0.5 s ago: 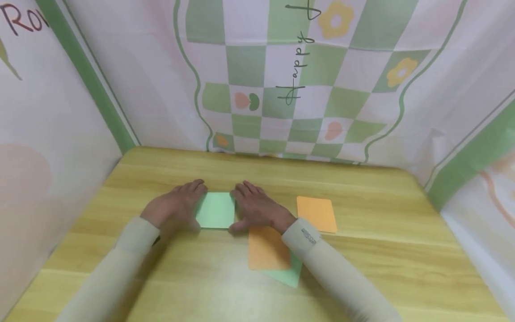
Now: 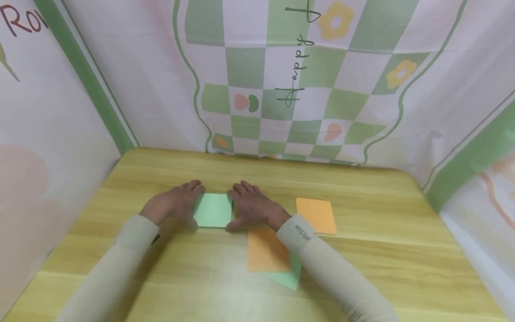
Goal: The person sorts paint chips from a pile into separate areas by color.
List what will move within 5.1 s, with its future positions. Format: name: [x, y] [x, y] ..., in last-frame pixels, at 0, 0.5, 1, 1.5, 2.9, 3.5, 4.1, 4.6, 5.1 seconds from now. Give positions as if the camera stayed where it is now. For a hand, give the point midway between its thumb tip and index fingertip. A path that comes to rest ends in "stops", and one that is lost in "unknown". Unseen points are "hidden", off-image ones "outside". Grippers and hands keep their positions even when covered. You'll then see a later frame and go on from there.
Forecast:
left hand: [211, 208] [210, 211] [210, 211] [219, 207] [262, 247] stops
right hand: [239, 211] [239, 211] [239, 211] [244, 209] [297, 249] stops

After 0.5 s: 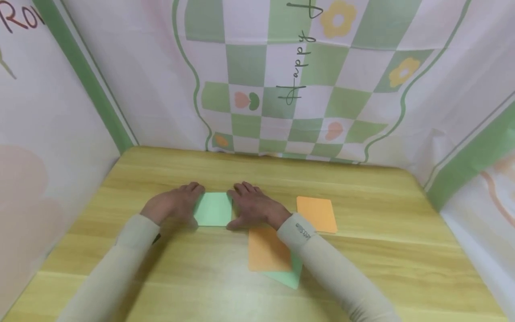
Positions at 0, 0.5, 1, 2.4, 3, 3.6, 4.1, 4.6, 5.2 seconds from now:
left hand: [210, 210] [210, 210] [219, 207] [262, 247] stops
right hand: [240, 211] [239, 210] [244, 208] [298, 248] stops

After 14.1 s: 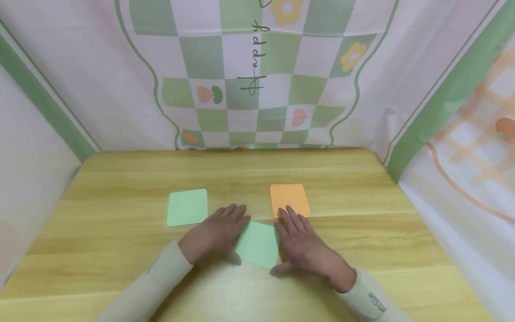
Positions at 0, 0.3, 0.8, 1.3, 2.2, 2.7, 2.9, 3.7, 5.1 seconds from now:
green paint chip: [258, 243] [258, 244] [258, 245] [257, 246] [254, 242] [248, 238] [242, 235] [212, 220] [186, 205]
left hand: [256, 239] [256, 240] [255, 240] [253, 242] [253, 243] [246, 239] [241, 235] [211, 219] [187, 204]
right hand: [285, 247] [285, 249] [285, 249] [284, 247] [283, 245] [277, 239] [271, 236] [241, 220] [212, 203]

